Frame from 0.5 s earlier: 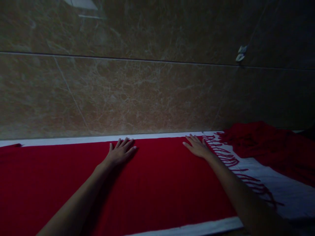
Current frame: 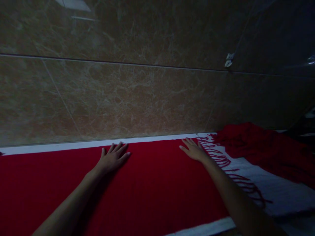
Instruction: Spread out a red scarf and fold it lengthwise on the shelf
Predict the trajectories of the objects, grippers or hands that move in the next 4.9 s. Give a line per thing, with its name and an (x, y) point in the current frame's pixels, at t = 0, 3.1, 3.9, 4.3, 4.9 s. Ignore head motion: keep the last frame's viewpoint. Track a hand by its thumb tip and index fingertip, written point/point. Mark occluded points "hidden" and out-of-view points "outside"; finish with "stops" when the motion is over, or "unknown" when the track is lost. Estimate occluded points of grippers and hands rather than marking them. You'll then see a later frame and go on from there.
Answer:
left hand: (128, 154)/(126, 145) (87, 158)/(82, 150) (87, 156)/(78, 150) stops
right hand: (180, 147)/(182, 140) (186, 149)/(187, 142) stops

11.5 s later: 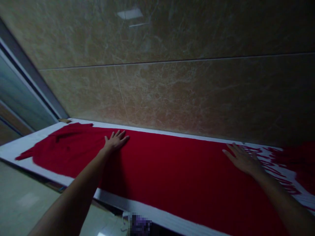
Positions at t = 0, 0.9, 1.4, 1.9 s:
left hand: (126, 138)/(123, 132) (130, 209)/(127, 213) unknown

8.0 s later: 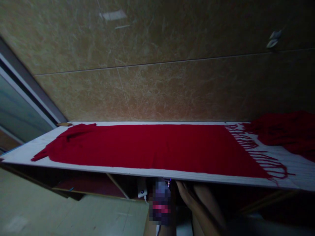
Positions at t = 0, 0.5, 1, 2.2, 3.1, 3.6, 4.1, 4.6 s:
right hand: (174, 174)/(170, 171) (216, 220)/(198, 204) (210, 131)/(210, 127) (210, 129)/(212, 126) (212, 129)/(214, 126) (212, 126)/(214, 123) stops

